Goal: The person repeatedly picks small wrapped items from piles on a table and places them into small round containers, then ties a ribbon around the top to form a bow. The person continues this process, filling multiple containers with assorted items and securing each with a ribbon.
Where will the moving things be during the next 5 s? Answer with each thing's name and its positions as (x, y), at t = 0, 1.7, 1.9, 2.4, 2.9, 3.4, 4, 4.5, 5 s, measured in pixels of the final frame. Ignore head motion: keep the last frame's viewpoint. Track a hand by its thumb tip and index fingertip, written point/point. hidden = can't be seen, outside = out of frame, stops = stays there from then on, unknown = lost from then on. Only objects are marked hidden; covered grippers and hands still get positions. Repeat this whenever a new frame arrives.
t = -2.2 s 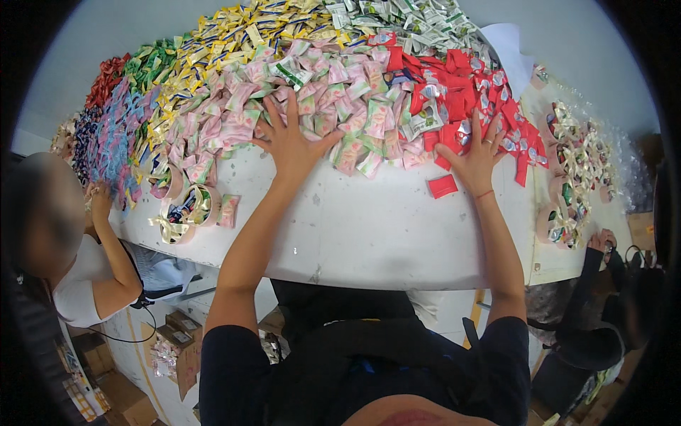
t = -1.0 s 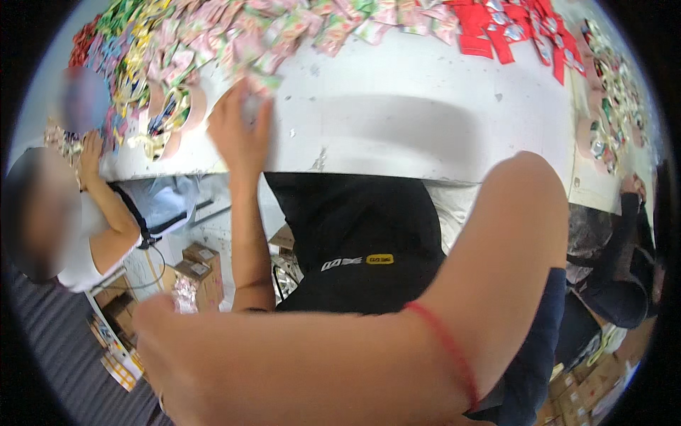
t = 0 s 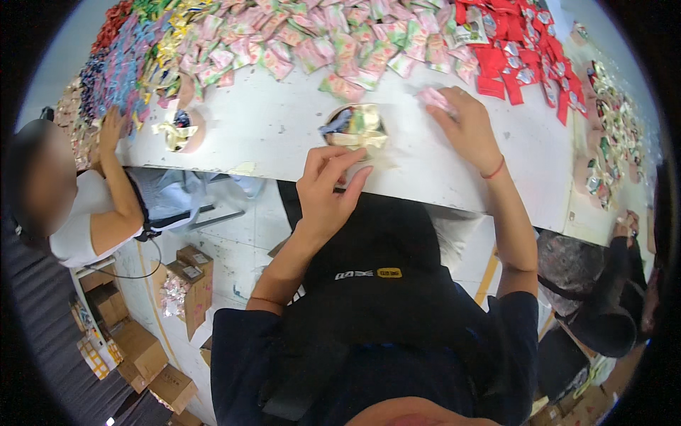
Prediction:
round pink container with cream ribbon: (355, 130) (403, 138) (406, 141) (415, 137) (415, 137) (415, 137) (415, 137) (415, 137) (408, 137)
pink and green candy packet: (435, 101) (409, 160) (410, 164) (410, 164) (410, 164) (410, 164) (410, 164) hidden hidden
yellow and blue candy packet: hidden hidden hidden outside hidden hidden (484, 58) (397, 169) (428, 170)
white and green candy packet: hidden hidden hidden hidden hidden outside (497, 86) (449, 202) (449, 188)
left hand: (354, 168)/(351, 154) (404, 135)/(399, 126) (410, 147)/(402, 134) outside outside outside (492, 90)/(505, 45) (426, 167)/(409, 153) (412, 149)/(393, 106)
right hand: (433, 112)/(433, 98) (421, 164)/(408, 159) (426, 188)/(413, 171) (451, 96)/(457, 101) (447, 110)/(462, 118) (445, 105)/(461, 116) (521, 72)/(506, 48) (419, 203)/(430, 171) (453, 174)/(445, 168)

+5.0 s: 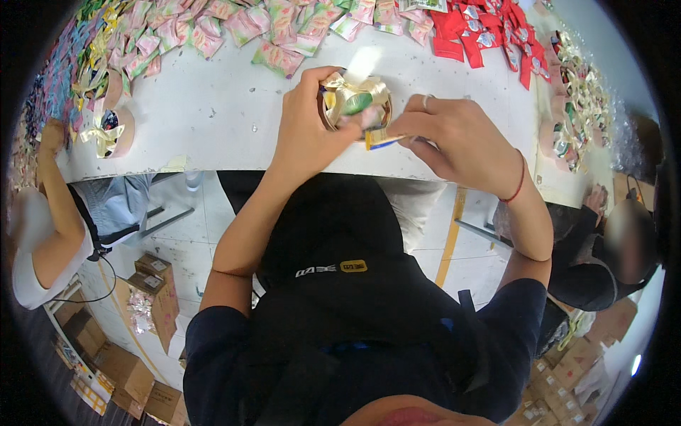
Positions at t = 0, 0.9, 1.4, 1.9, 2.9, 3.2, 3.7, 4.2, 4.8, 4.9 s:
round pink container with cream ribbon: (356, 104) (355, 116) (366, 122) (365, 120) (376, 115) (374, 111) (377, 116) (371, 119) (370, 111) (371, 111)
yellow and blue candy packet: (383, 138) (362, 141) (352, 145) (352, 145) (352, 145) hidden hidden hidden hidden hidden
white and green candy packet: (411, 158) (406, 139) (405, 137) (402, 137) (441, 129) (404, 118) (395, 121) hidden hidden hidden
red candy packet: hidden hidden (410, 124) (426, 118) (457, 108) (433, 104) (392, 100) (385, 97) stops
blue candy packet: hidden (355, 73) (363, 84) (355, 87) (364, 93) (369, 85) stops
left hand: (362, 117)/(337, 72) (345, 125)/(327, 75) (348, 108)/(342, 100) (346, 99)/(344, 88) (357, 94)/(350, 84) (367, 129)/(354, 112) (371, 115)/(370, 102) (381, 143)/(381, 129) (362, 117)/(355, 109) (360, 112)/(352, 106)
right hand: (413, 141)/(403, 135) (391, 138)/(386, 132) (379, 159)/(388, 78) (379, 156)/(375, 86) (440, 109)/(449, 83) (390, 112)/(398, 95) (376, 130)/(393, 95) (395, 135)/(400, 108) (392, 127)/(399, 110) (391, 132)/(396, 114)

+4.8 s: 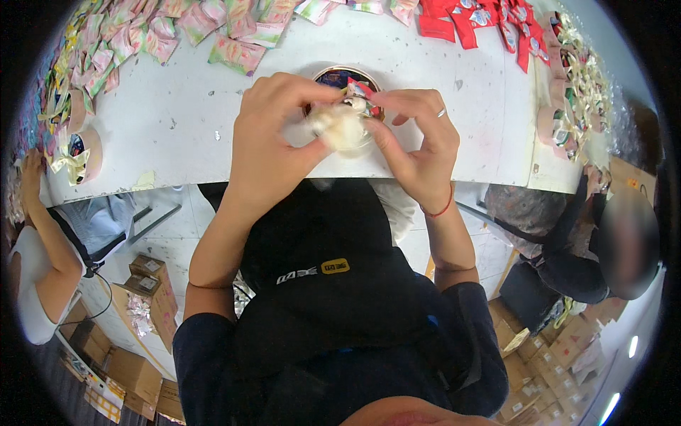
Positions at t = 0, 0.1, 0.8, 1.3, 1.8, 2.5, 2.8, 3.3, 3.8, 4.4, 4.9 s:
round pink container with cream ribbon: (345, 104) (346, 105) (337, 105) (423, 87) (515, 142) (516, 143) (527, 156) (584, 166) (576, 149) hidden hidden
round pink container with cream ribbon: (81, 155) (81, 155) (81, 155) (81, 155) (81, 155) (81, 155) (81, 155) (81, 155) (81, 155) (81, 155) (305, 116)
round pink container with ribbon and green candy: hidden hidden hidden hidden (148, 129) (148, 129) (148, 129) (148, 129) (148, 129) (137, 138) (155, 120)
left hand: (334, 115)/(324, 106) (331, 109)/(321, 103) (344, 111)/(353, 65) (433, 94)/(437, 53) (362, 144)/(372, 123) (359, 143)/(371, 127) (363, 143)/(374, 127) (359, 143)/(370, 127) (362, 148)/(374, 133) (156, 173)/(110, 166) (274, 127)/(263, 97)
right hand: (370, 122)/(377, 103) (370, 128)/(375, 108) (346, 155)/(394, 89) (397, 112)/(485, 68) (490, 141)/(549, 154) (495, 137)/(537, 151) (508, 145)/(545, 165) (574, 155)/(591, 174) (554, 161)/(577, 175) (372, 208)/(374, 200) (312, 158)/(335, 64)

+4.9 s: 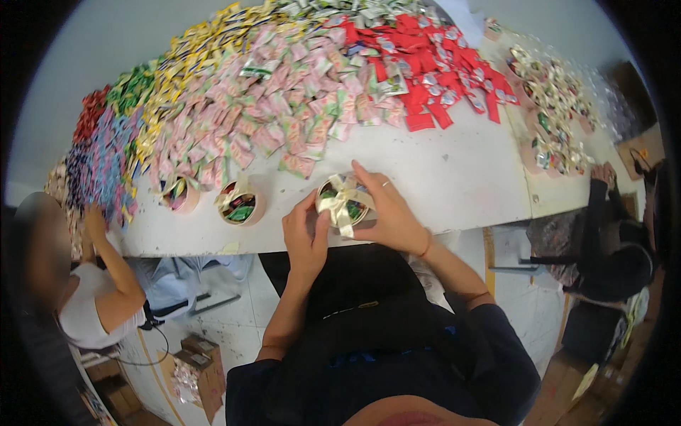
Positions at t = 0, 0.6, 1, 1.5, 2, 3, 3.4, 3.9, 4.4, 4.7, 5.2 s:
round pink container with cream ribbon: (344, 203) (366, 190) stops
white and green candy packet: (392, 82) (393, 82) (447, 82) (450, 104) (442, 108) (437, 103) (439, 97) (443, 86) (447, 83) hidden hidden
white and green candy packet: hidden hidden hidden hidden hidden (222, 35) (310, 46) (384, 65) (390, 78) (357, 87) (261, 128)
yellow and blue candy packet: hidden hidden hidden hidden hidden hidden hidden hidden hidden (356, 71) (277, 151)
red candy packet: hidden hidden hidden hidden hidden hidden hidden hidden hidden (380, 56) (279, 97)
left hand: (324, 214)/(315, 194) (238, 33)/(233, 28) (241, 50)/(237, 47) (253, 20)/(246, 25) (281, 18)/(270, 11) (231, 23)/(225, 26) (334, 58)/(327, 57) (389, 79)/(380, 55) (385, 82)/(389, 71) (384, 54)/(378, 61) (271, 106)/(280, 114)
right hand: (352, 231)/(355, 167) (402, 97)/(403, 89) (441, 78)/(441, 76) (461, 78)/(434, 69) (447, 78)/(427, 68) (440, 84)/(429, 73) (438, 84)/(436, 82) (451, 80)/(452, 77) (454, 75)/(447, 75) (432, 102)/(429, 93) (390, 101)/(405, 95)

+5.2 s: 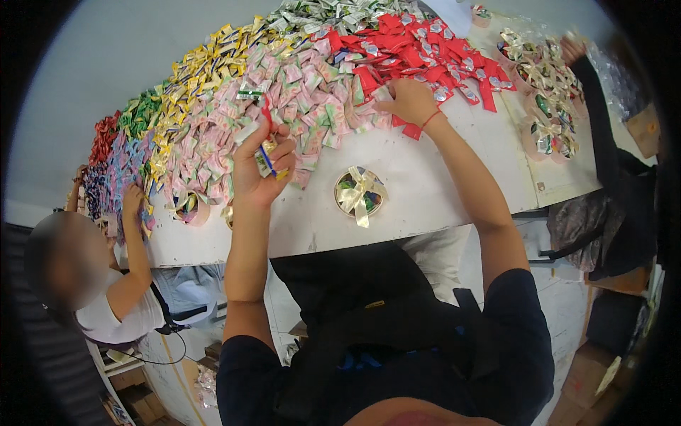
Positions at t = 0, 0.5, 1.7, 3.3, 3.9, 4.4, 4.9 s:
white and green candy packet: (253, 144) (320, 174) (347, 199) (349, 198) (349, 222) (369, 208) (349, 201)
yellow and blue candy packet: (270, 163) (335, 172) (377, 199) (369, 213) (363, 210) stops
red candy packet: (267, 113) (373, 147) (407, 208) (404, 214) (436, 193) (408, 213) (373, 197)
pink and green candy packet: (383, 98) (363, 165) (395, 194) hidden hidden hidden (399, 205)
left hand: (261, 122)/(269, 129) (355, 179)/(347, 154) (357, 204)/(346, 185) (355, 188)/(350, 181) (357, 224)/(350, 210) (360, 212)/(361, 204) (352, 207)/(347, 196)
right hand: (383, 103)/(398, 95) (364, 176)/(353, 139) (406, 205)/(387, 191) (398, 216)/(384, 207) (408, 196)/(398, 185) (400, 217)/(399, 201) (376, 201)/(373, 192)

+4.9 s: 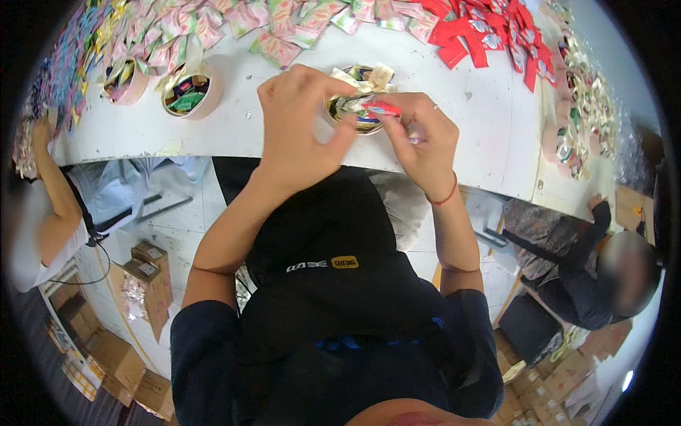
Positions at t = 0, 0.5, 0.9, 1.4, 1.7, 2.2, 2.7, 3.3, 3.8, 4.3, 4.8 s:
red candy packet: (381, 109) (382, 107) (351, 109) (352, 122) (366, 122) stops
pink and green candy packet: (415, 132) (415, 133) (392, 131) (393, 140) (443, 84) (364, 78) (357, 90) (360, 76) stops
left hand: (348, 112)/(347, 95) (351, 83)/(343, 78) (365, 77)/(359, 67) (357, 131)/(352, 70) (358, 120)/(340, 55) (353, 121)/(356, 59) (360, 124)/(355, 77) (355, 126)/(357, 80) (360, 124)/(352, 79) (362, 130)/(352, 84) (361, 138)/(352, 67)
right hand: (382, 114)/(384, 102) (394, 117)/(393, 109) (375, 120)/(366, 109) (377, 137)/(364, 120) (449, 92)/(441, 57) (373, 62)/(357, 30) (376, 105)/(370, 89) (371, 114)/(377, 85) (373, 131)/(367, 88) (368, 143)/(365, 87) (370, 140)/(388, 105)

